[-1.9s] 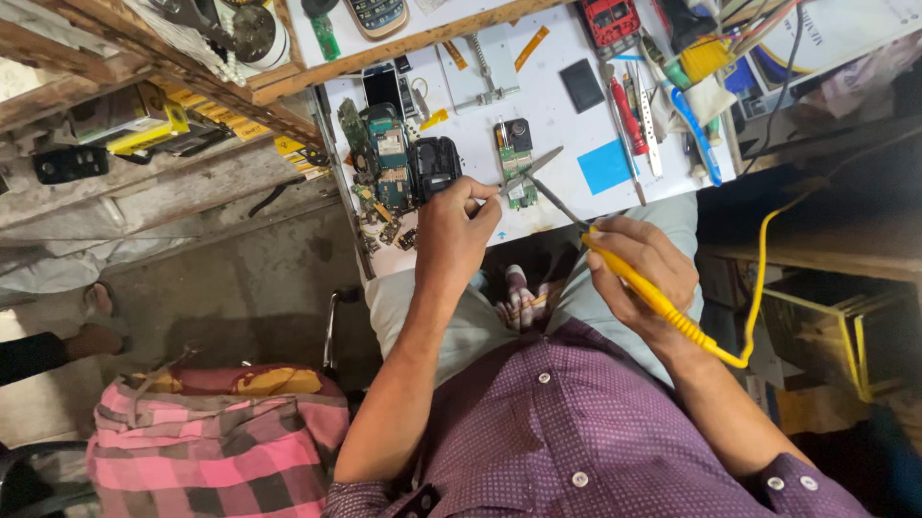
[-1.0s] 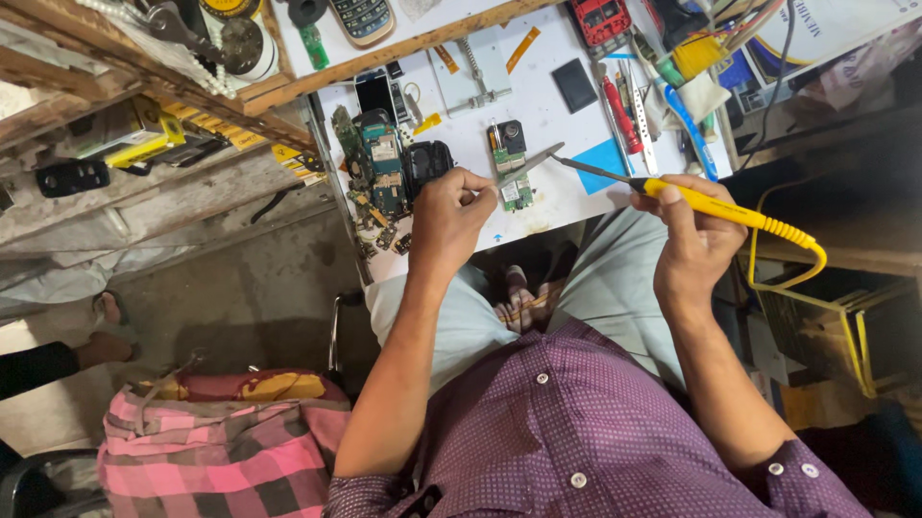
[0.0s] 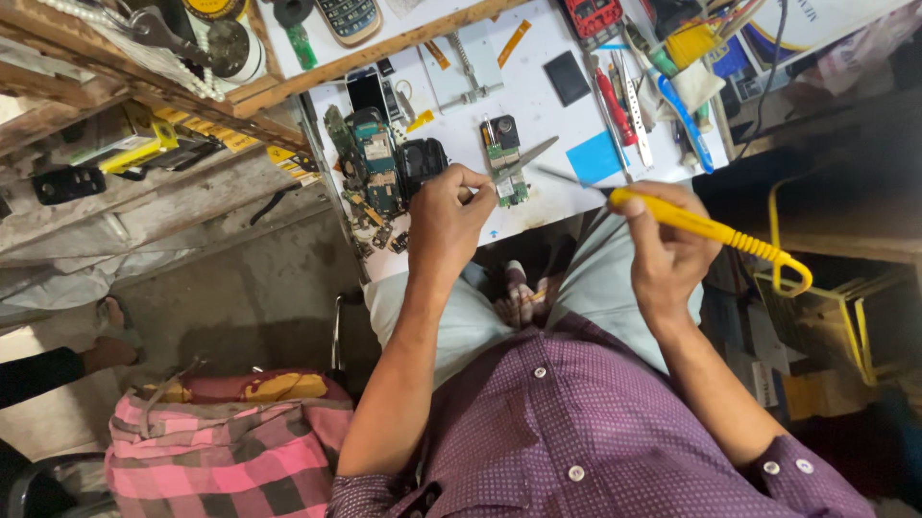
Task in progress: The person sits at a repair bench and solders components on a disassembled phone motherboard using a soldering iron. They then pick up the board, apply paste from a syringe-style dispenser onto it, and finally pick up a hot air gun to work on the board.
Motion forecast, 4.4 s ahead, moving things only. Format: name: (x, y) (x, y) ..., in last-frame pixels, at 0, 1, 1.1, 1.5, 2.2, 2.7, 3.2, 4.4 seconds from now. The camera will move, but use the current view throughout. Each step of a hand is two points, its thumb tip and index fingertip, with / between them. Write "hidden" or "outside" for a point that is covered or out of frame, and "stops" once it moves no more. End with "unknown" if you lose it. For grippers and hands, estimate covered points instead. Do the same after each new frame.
yellow soldering iron: (657, 210) (589, 261) (579, 260) (566, 282) (566, 279) (572, 256) (576, 241) (567, 263)
thin metal file: (521, 161) (455, 215) stops
left hand: (490, 189)/(484, 186) (434, 250)/(428, 252) stops
right hand: (635, 205)/(638, 195) (560, 259)/(564, 245) (552, 260)/(557, 245) (537, 276)/(544, 261) (534, 279)/(539, 262) (543, 250)/(545, 235) (551, 244)/(548, 231) (538, 264)/(535, 246)

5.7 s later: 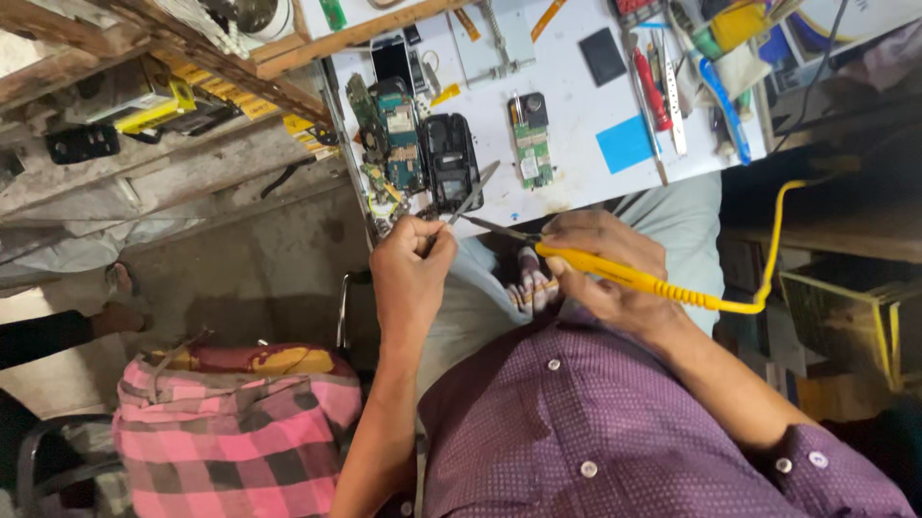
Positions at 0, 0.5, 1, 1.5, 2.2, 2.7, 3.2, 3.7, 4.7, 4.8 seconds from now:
yellow soldering iron: (582, 260) (607, 227) (729, 197) (700, 192) outside outside outside outside (859, 14) (876, 8)
thin metal file: (474, 193) (470, 194) (477, 189) (364, 172) (353, 157) stops
left hand: (446, 230)/(439, 234) (446, 231)/(442, 228) (469, 240)/(468, 247) (384, 205)/(374, 208) (389, 193)/(378, 193) (391, 192)/(383, 197) (390, 192)/(383, 197) (389, 192)/(383, 195) (382, 193)/(374, 195) (381, 195)/(373, 197)
right hand: (552, 253)/(554, 234) (577, 220)/(582, 206) (712, 186)/(724, 172) (687, 190)/(690, 179) (440, 16)/outside outside (290, 1)/outside (284, 26)/outside (915, 16)/(897, 5) outside/(901, 1)

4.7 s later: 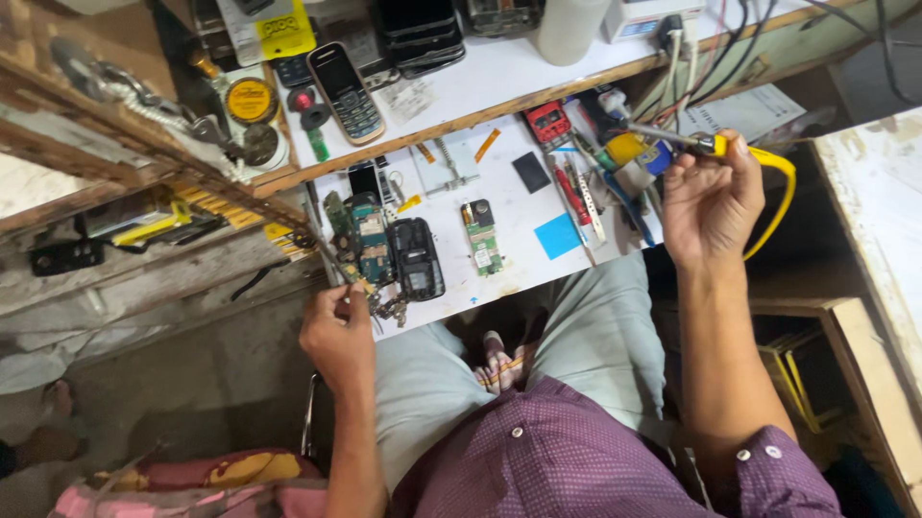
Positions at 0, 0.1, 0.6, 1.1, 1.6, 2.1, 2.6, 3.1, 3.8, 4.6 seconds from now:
yellow soldering iron: (706, 144) (716, 140) (727, 152) (723, 153) (721, 147) (680, 217) (711, 207) (711, 208) (692, 211) (685, 211)
left hand: (356, 288)/(349, 290) (356, 289)/(348, 292) (355, 288)/(348, 291) (354, 288)/(348, 291) (356, 289)/(347, 292) (358, 289)/(352, 291) (356, 289)/(350, 291) (356, 289)/(349, 291) (348, 290)/(345, 295) (472, 318)/(465, 299)
right hand: (741, 146)/(728, 139) (746, 138)/(731, 136) (750, 138)/(728, 140) (746, 141)/(723, 141) (745, 153)/(728, 135) (701, 213)/(683, 209) (737, 205)/(714, 207) (739, 203)/(708, 206) (693, 214)/(699, 206) (679, 218)/(693, 201)

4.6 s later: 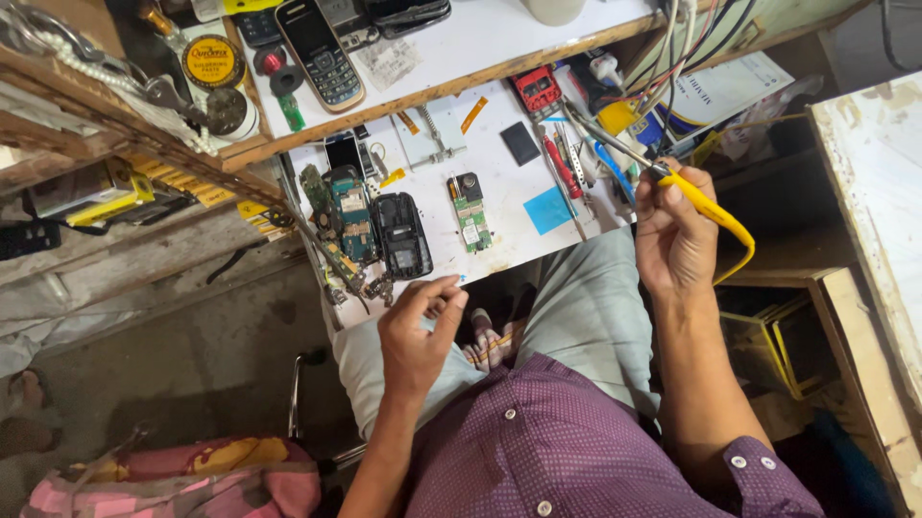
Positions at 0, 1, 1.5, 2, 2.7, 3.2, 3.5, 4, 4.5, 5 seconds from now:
yellow soldering iron: (677, 183) (690, 177) (691, 179) (689, 178) (666, 193) (626, 212) (626, 212) (611, 221) (611, 219) (693, 204)
thin metal file: (313, 252) (313, 252) (313, 252) (313, 252) (314, 259) (318, 259) (318, 258) (310, 266) (311, 263) (483, 228)
left hand: (460, 296)/(452, 277) (488, 308)/(484, 287) (489, 307)/(484, 286) (489, 308)/(484, 287) (337, 284)/(331, 291) (358, 277)/(346, 288) (359, 276)/(345, 285) (312, 284)/(317, 292) (310, 293)/(311, 299) (475, 278)/(472, 281)
right hand: (671, 191)/(685, 173) (720, 173)/(681, 184) (720, 175)/(687, 185) (720, 177)/(686, 183) (671, 197)/(663, 197) (617, 210)/(619, 208) (616, 213)/(618, 209) (597, 225)/(602, 217) (591, 231)/(604, 206) (681, 203)/(690, 196)

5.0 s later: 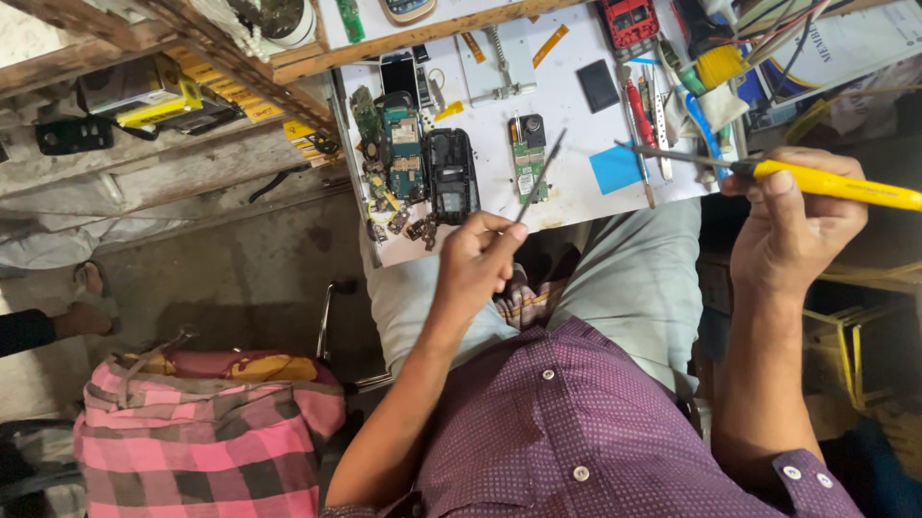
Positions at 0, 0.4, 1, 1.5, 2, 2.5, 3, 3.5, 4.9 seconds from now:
yellow soldering iron: (792, 177) (724, 222) (689, 223) (678, 238) (684, 234) (681, 231) (672, 238) (681, 221) (711, 256)
thin metal file: (540, 177) (558, 190) (557, 191) (556, 190) (557, 190) (555, 190) (555, 190) (553, 190) (569, 195)
left hand: (521, 230)/(518, 233) (543, 240)/(534, 238) (534, 235)/(531, 240) (533, 233)/(530, 238) (531, 233)/(530, 238) (531, 232)/(530, 239) (530, 231)/(529, 236) (529, 231)/(528, 238) (537, 247)/(529, 247)
right hand: (778, 174)/(790, 166) (696, 214)/(713, 212) (652, 216)/(668, 207) (632, 230)/(646, 220) (643, 225)/(658, 215) (636, 222)/(649, 214) (628, 233)/(641, 221) (641, 216)/(650, 210) (670, 244)/(687, 241)

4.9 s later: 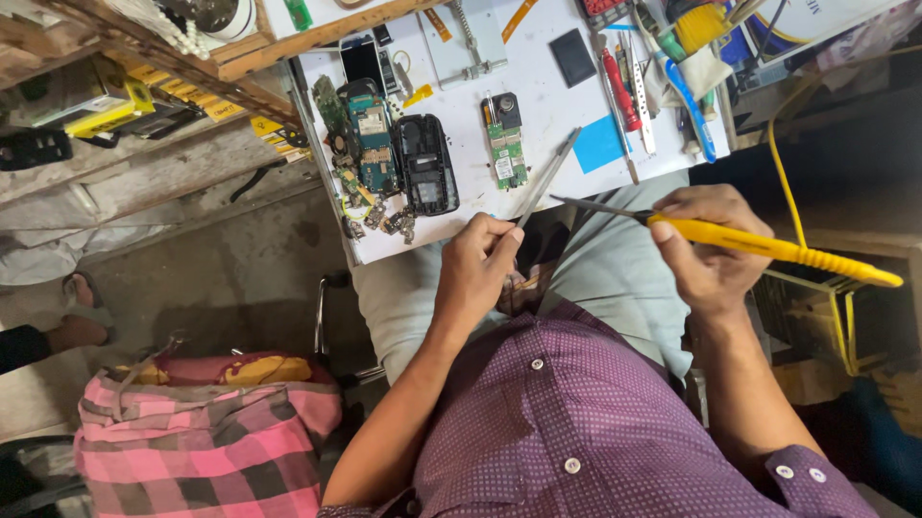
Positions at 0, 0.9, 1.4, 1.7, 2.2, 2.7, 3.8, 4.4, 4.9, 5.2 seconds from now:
yellow soldering iron: (697, 232) (667, 249) (678, 253) (654, 277) (687, 215) (666, 247) (684, 223) (768, 195) (788, 182) (779, 176)
thin metal file: (547, 177) (549, 180) (549, 178) (549, 177) (549, 178) (550, 179) (548, 177) (554, 184) (521, 158) (500, 144)
left hand: (520, 232)/(513, 232) (515, 228)/(508, 231) (516, 227)/(509, 231) (516, 226)/(509, 231) (513, 228)/(509, 234) (517, 227)/(508, 232) (513, 224)/(508, 230) (527, 239)/(525, 237) (512, 227)/(521, 227) (497, 216)/(505, 218)
right hand: (655, 221)/(673, 217) (615, 237)/(631, 230) (620, 230)/(634, 227) (604, 254)/(616, 245) (643, 204)/(661, 194) (616, 233)/(630, 224) (633, 213)/(647, 202) (731, 175)/(754, 177) (764, 167)/(783, 165) (771, 173)/(771, 159)

